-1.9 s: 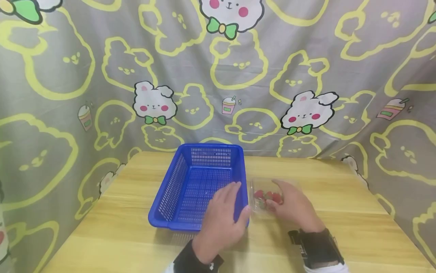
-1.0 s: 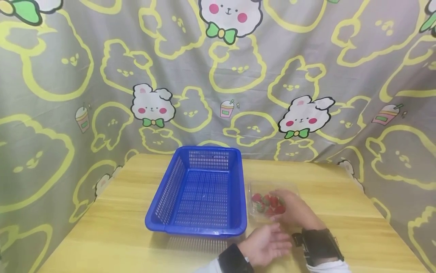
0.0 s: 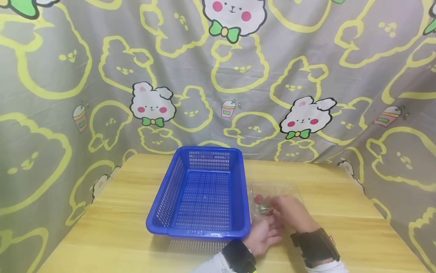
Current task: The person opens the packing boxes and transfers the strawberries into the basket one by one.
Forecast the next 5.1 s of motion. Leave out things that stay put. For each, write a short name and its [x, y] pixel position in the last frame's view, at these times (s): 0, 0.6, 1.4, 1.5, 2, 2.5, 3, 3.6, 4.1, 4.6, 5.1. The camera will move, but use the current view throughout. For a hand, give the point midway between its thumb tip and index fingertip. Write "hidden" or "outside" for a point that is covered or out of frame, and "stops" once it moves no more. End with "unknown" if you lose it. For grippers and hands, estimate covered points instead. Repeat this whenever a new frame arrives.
red strawberry: hidden [284, 213] [284, 213] [284, 213] [284, 213] [284, 213] [286, 208] [286, 207] [287, 205] stops
left hand: [280, 219] [281, 223] [293, 240] [295, 247] [281, 235] [180, 191] [152, 199] [167, 195] [171, 195] stops
right hand: [273, 210] [283, 176] [289, 176] [288, 178] [287, 195] [288, 206] [285, 215] [285, 215] [285, 212] [285, 210] [285, 209]

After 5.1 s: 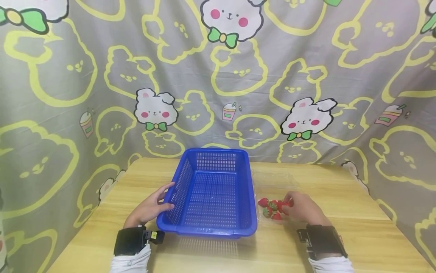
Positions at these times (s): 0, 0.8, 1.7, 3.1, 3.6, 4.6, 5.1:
red strawberry: [289, 202] [286, 202] [282, 200] [270, 197] [268, 197] [257, 199] [251, 200]
right hand: [286, 209] [284, 205] [280, 202] [268, 198] [266, 198] [254, 201] [249, 202]

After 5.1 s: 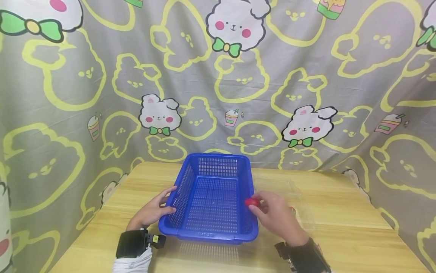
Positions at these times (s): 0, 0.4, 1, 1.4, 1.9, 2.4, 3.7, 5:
red strawberry: [252, 202] [247, 204] [243, 212] [242, 216] [241, 220] [226, 229] stops
right hand: [250, 206] [245, 208] [240, 215] [240, 220] [239, 223] [241, 224] [252, 209] [276, 218]

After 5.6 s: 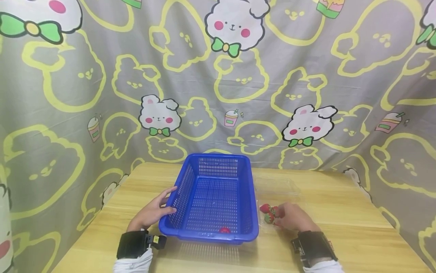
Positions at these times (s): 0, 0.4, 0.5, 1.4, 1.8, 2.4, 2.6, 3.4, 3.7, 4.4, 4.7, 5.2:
right hand: [278, 224] [278, 224] [278, 224] [278, 224] [277, 222] [277, 220] [277, 220] [277, 218] [276, 217] [276, 216] [276, 215] [275, 212]

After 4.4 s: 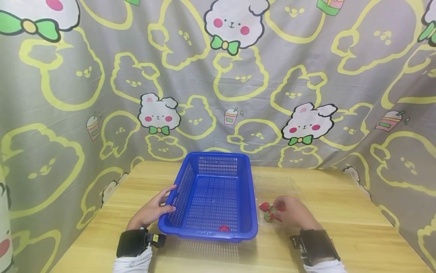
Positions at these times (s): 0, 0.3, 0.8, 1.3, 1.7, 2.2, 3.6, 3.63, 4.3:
red strawberry: [280, 207] [280, 207] [280, 206] [279, 205] [278, 206] [277, 205] [274, 203] [274, 203] [270, 202]
right hand: [275, 215] [275, 214] [274, 211] [274, 209] [273, 209] [272, 207] [269, 204] [269, 204] [265, 203]

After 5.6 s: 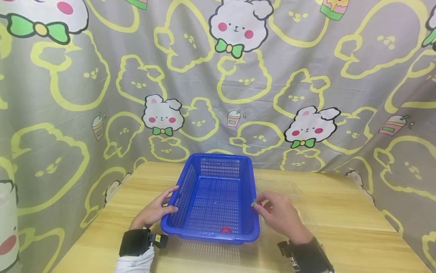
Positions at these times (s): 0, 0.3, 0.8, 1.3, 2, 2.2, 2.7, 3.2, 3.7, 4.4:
red strawberry: [259, 205] [256, 205] [254, 206] [249, 209] [245, 215] [244, 216] [226, 218] stops
right hand: [256, 208] [254, 208] [251, 209] [246, 211] [242, 217] [240, 218] [242, 216] [243, 216] [247, 211] [258, 203]

